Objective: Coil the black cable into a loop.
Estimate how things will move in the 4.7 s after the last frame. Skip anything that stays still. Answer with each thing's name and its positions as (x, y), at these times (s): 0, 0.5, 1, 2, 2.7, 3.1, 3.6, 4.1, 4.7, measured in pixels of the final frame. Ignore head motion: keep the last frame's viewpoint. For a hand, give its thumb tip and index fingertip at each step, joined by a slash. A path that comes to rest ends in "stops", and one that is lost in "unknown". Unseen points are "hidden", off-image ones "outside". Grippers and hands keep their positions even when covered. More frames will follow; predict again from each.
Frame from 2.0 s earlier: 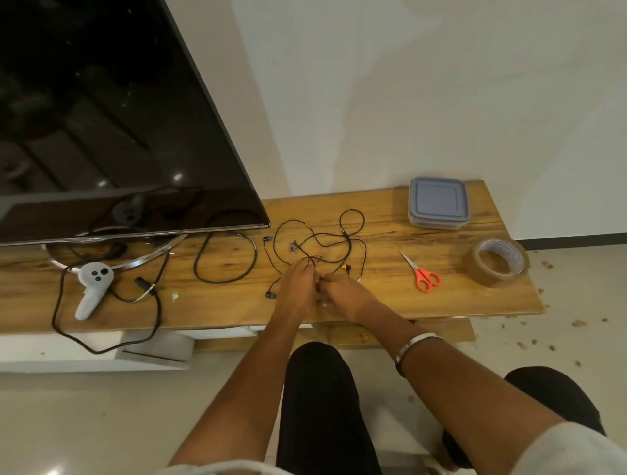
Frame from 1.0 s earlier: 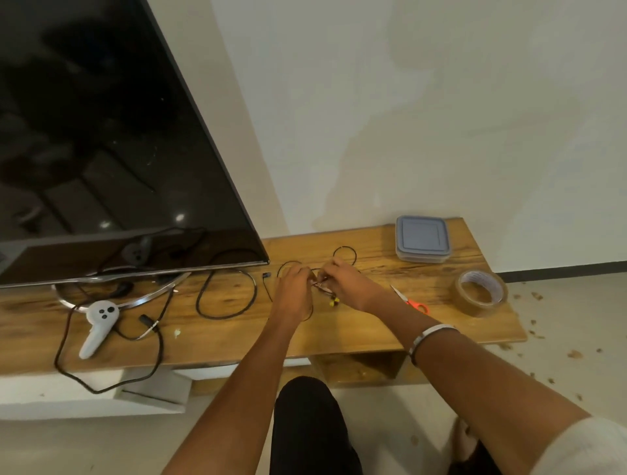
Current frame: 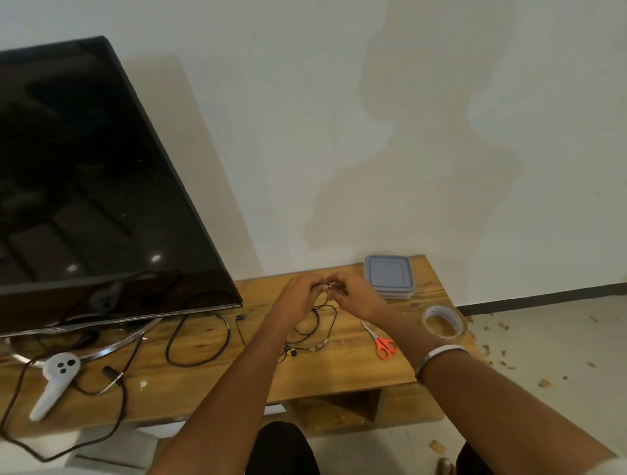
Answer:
black earphone cable with yellow earbuds: (312, 323) (313, 312) (311, 314) (322, 302) (332, 280) (337, 269) (332, 272) (338, 267) (341, 267)
left hand: (326, 285)/(328, 293) (317, 273)/(320, 281) (312, 275)/(315, 283) (327, 271)/(328, 281) (328, 273)/(331, 282) (320, 270)/(322, 280) (327, 269)/(327, 278) stops
right hand: (328, 288)/(325, 282) (355, 278)/(350, 274) (360, 272)/(354, 273) (338, 278)/(332, 272) (339, 276)/(334, 268) (363, 263)/(359, 265) (345, 271)/(336, 269) (344, 271)/(339, 261) (364, 269)/(356, 259)

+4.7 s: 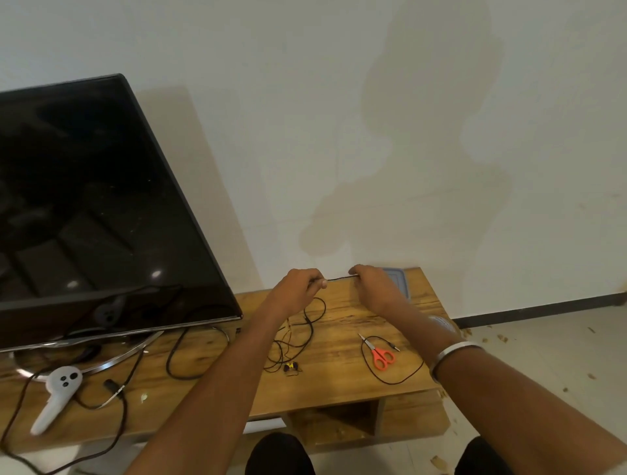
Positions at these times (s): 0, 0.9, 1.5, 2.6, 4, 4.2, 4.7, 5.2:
black earphone cable with yellow earbuds: (337, 279) (334, 284) (338, 278) (339, 279) (355, 323) (358, 325) (360, 332) (355, 332)
left hand: (325, 279)/(324, 287) (327, 279)/(330, 284) (325, 286)/(324, 290) (316, 284)/(318, 296) (314, 291)/(316, 305) (316, 293)/(318, 307) (322, 296)/(321, 313) (318, 260)/(330, 271)
right hand: (359, 280)/(351, 271) (333, 287)/(326, 274) (357, 276)/(347, 269) (360, 278)/(352, 276) (358, 286)/(344, 280) (364, 286)/(351, 280) (337, 285)/(332, 289) (333, 303)/(339, 319)

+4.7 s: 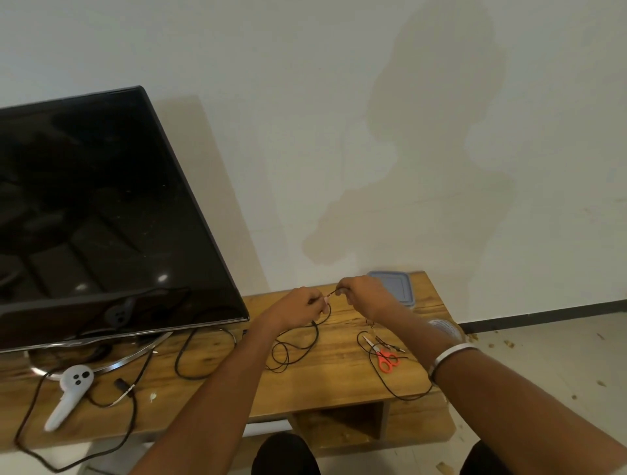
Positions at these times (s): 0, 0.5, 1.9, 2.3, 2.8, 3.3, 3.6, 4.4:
black earphone cable with yellow earbuds: (364, 333) (360, 333) (374, 337) (377, 336) (369, 333) (337, 312) (331, 315) (344, 306)
left hand: (327, 297)/(326, 314) (324, 263)/(335, 273) (333, 304)/(338, 313) (340, 310)/(345, 324) (339, 283)/(343, 293) (326, 269)/(337, 272) (331, 278)/(341, 284) (341, 315)/(348, 325)
right hand: (342, 288)/(337, 291) (339, 305)/(345, 320) (345, 311)/(340, 307) (345, 302)/(339, 299) (352, 295)/(340, 296) (336, 317)/(333, 327) (330, 318)/(327, 332) (353, 275)/(347, 290)

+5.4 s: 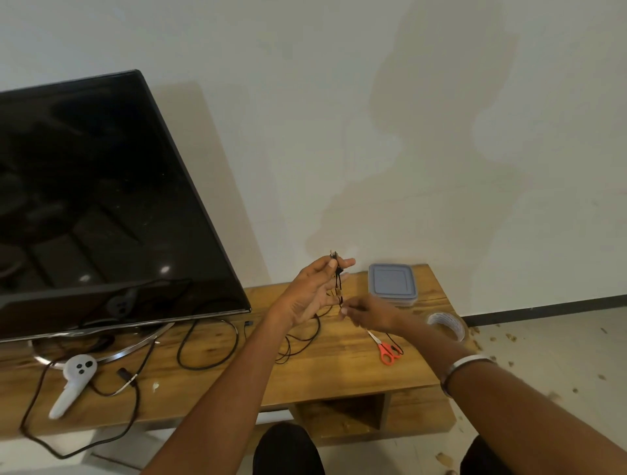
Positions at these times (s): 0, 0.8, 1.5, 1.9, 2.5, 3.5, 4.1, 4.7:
black earphone cable with yellow earbuds: (339, 286) (334, 299) (334, 313) (334, 300) (324, 293) (324, 296) (334, 295) (326, 293)
left hand: (338, 261)/(348, 264) (331, 300)/(337, 311) (342, 294)/(336, 307) (330, 277)/(327, 290) (316, 271)/(316, 284) (311, 275)/(315, 288) (325, 273)/(325, 286) (308, 271)/(315, 282)
right hand: (342, 308)/(339, 320) (347, 289)/(341, 300) (348, 288)/(347, 295) (354, 303)/(334, 301) (333, 305)/(323, 303) (338, 300)/(331, 299) (338, 299)/(332, 295) (336, 296)/(329, 292)

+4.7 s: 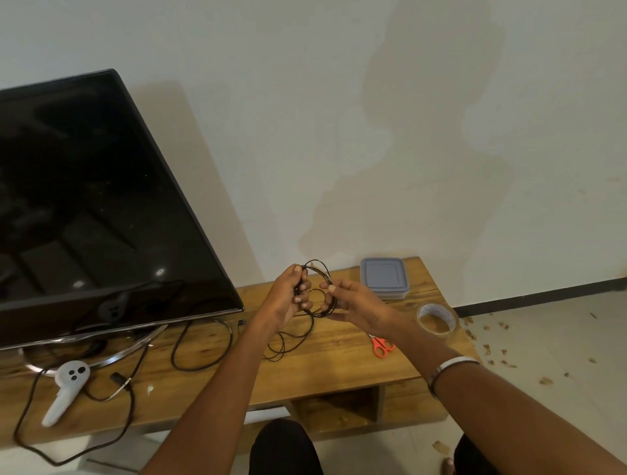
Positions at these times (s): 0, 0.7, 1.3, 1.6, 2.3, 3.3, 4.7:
black earphone cable with yellow earbuds: (316, 289) (321, 286) (335, 294) (336, 300) (332, 294) (328, 292) (324, 298)
left hand: (298, 268)/(305, 278) (302, 276)/(311, 286) (320, 295)/(326, 303) (326, 303)/(327, 301) (312, 297)/(316, 292) (298, 309)/(301, 304) (293, 312)/(295, 311)
right hand: (327, 291)/(319, 288) (331, 300)/(328, 288) (351, 298)/(346, 302) (359, 307)/(352, 304) (353, 300)/(351, 290) (338, 305)/(338, 293) (338, 309)/(330, 305)

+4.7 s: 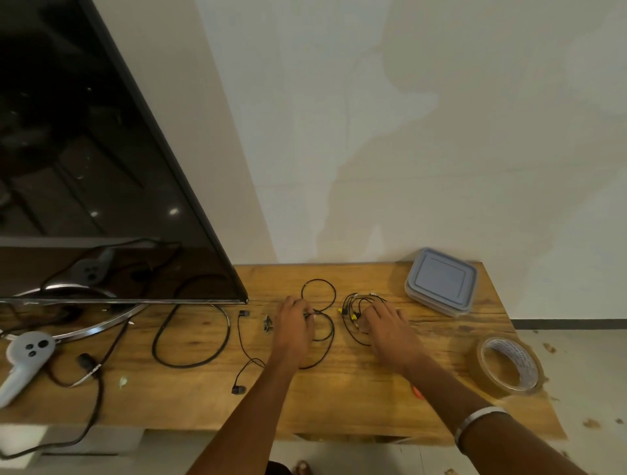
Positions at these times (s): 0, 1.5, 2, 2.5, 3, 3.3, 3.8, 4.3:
black earphone cable with yellow earbuds: (362, 317) (393, 436) stops
black earphone cable with dark earbuds: (299, 333) (307, 403) (309, 426) (319, 415) (326, 397) (334, 403) (339, 401) (342, 403)
left hand: (311, 314)/(314, 313) (340, 373)/(344, 384) (365, 366)/(362, 375) (344, 360)/(346, 371) (324, 360)/(324, 364) (344, 366)/(347, 379) (337, 372)/(336, 384) (338, 366)/(340, 374)
right hand: (372, 322)/(361, 314) (373, 369)/(362, 376) (368, 374)/(354, 369) (375, 372)/(361, 351) (395, 349)/(379, 354) (371, 372)/(358, 352) (358, 375)/(356, 391) (375, 369)/(365, 353)

